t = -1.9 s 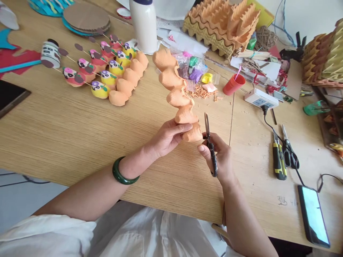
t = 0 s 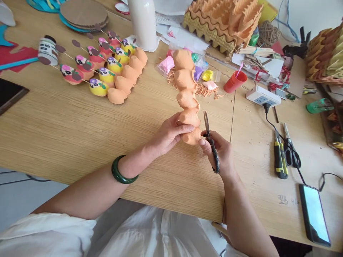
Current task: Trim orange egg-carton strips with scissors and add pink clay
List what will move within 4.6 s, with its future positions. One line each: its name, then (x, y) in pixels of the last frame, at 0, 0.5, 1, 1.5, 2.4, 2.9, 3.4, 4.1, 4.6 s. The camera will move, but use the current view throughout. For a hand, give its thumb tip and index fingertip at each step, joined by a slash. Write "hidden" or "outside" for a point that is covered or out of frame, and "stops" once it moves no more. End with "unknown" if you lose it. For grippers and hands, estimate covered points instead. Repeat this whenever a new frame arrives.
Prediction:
orange egg-carton strip: (188, 99) (192, 103) (193, 105) (181, 89) (180, 83) (179, 86) (183, 89) (182, 92) (176, 91)
black loop-handled scissors: (211, 141) (207, 146) (207, 146) (217, 138) (204, 147) (203, 147) (203, 149) (219, 141) (221, 136)
left hand: (196, 125)/(195, 116) (194, 126)/(197, 123) (194, 126)/(195, 124) (191, 122)/(190, 109) (193, 123)/(184, 108) (192, 122)/(182, 112) (195, 126)/(185, 116) (188, 119)/(184, 113) (183, 115)/(182, 110)
right hand: (195, 141)/(199, 137) (190, 147)/(197, 139) (191, 146)/(196, 144) (200, 135)/(203, 138) (196, 141)/(202, 157) (195, 138)/(194, 152) (194, 138)/(193, 151) (223, 126)/(204, 138) (223, 126)/(212, 130)

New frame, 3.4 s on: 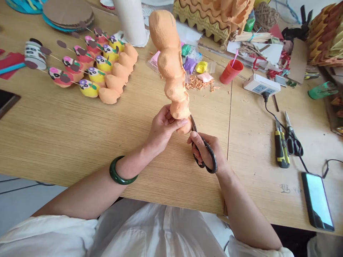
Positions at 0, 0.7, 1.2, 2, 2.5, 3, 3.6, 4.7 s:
orange egg-carton strip: (175, 82) (174, 86) (167, 85) (270, 104) (263, 102) (247, 101) (216, 101) (188, 114)
black loop-handled scissors: (199, 143) (215, 134) (217, 129) (245, 130) (244, 120) (235, 120) (229, 125) (204, 131)
left hand: (190, 120)/(179, 111) (182, 114)/(179, 108) (177, 110)/(175, 105) (195, 168)/(211, 155) (193, 112)/(205, 101) (208, 108)/(215, 106) (218, 110)/(218, 111) (190, 120)/(192, 120)
right hand: (189, 132)/(190, 146) (218, 117)/(200, 132) (218, 118)/(208, 123) (261, 116)/(232, 113) (264, 111)/(233, 111) (243, 117)/(222, 110) (226, 119)/(214, 114) (202, 132)/(200, 122)

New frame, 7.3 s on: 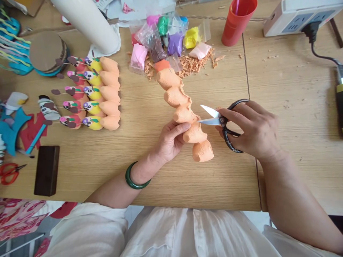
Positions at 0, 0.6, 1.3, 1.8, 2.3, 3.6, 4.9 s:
orange egg-carton strip: (184, 116) (186, 117) (189, 121) (188, 122) (189, 118) (182, 114) (185, 116)
black loop-handled scissors: (224, 122) (225, 120) (213, 128) (212, 129) (221, 122) (225, 140) (221, 139)
right hand: (221, 123)/(216, 112) (219, 122)/(216, 112) (214, 126)/(207, 118) (212, 128)/(209, 124) (211, 124)/(214, 115) (210, 149)/(208, 145) (204, 144)/(213, 147)

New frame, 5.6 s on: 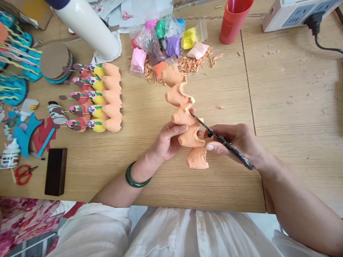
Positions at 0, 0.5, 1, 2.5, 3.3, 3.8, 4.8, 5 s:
orange egg-carton strip: (183, 116) (182, 116) (175, 110) (177, 112) (177, 113) (180, 120) (177, 130) (171, 128)
black loop-handled scissors: (220, 139) (217, 139) (225, 140) (230, 133) (231, 127) (234, 121) (210, 131) (214, 129)
left hand: (189, 124)/(193, 110) (187, 123)/(190, 109) (185, 118)/(183, 109) (190, 121)/(184, 112) (187, 119)/(179, 106) (185, 120)/(179, 111) (173, 133)/(178, 117) (173, 135)/(173, 118)
right hand: (203, 150)/(205, 143) (201, 146)/(211, 145) (212, 136)/(224, 151) (216, 124)/(219, 141) (227, 110)/(212, 130) (225, 116)/(216, 119) (213, 131)/(202, 122) (216, 132)/(206, 121)

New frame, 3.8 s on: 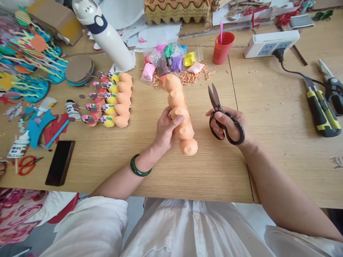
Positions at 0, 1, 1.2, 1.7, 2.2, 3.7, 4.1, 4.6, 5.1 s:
orange egg-carton strip: (180, 115) (177, 123) (173, 121) (162, 119) (170, 128) (166, 121) (163, 109) (177, 123) (176, 123)
black loop-handled scissors: (221, 116) (204, 127) (207, 125) (203, 131) (199, 133) (206, 146) (211, 139) (208, 140) (206, 139)
left hand: (184, 114)/(180, 110) (175, 124)/(179, 113) (175, 124)/(175, 113) (172, 128)/(167, 114) (186, 134)/(183, 131) (183, 138)/(175, 111) (169, 128)/(168, 106) (179, 128)/(177, 114) (179, 128)/(177, 114)
right hand: (214, 111)/(209, 117) (207, 127)/(198, 120) (209, 127)/(201, 118) (199, 133)/(200, 119) (198, 132)/(192, 118) (194, 146)/(191, 134) (192, 146)/(196, 135) (189, 148)/(195, 142) (192, 141)/(204, 149)

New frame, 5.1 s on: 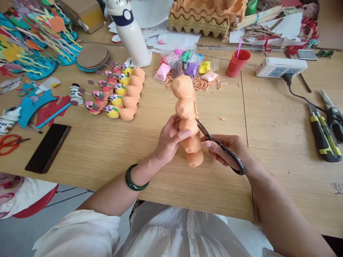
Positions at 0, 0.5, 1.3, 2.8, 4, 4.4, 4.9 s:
orange egg-carton strip: (188, 124) (189, 123) (185, 124) hidden (184, 126) (182, 130) (182, 124)
black loop-handled scissors: (217, 145) (218, 146) (212, 148) (213, 145) (211, 147) (216, 148) (210, 145)
right hand: (203, 145)/(212, 155) (200, 146)/(212, 157) (196, 146)/(202, 155) (201, 145)/(204, 150) (195, 145)/(212, 155) (209, 136)/(205, 154) (193, 147)/(200, 150)

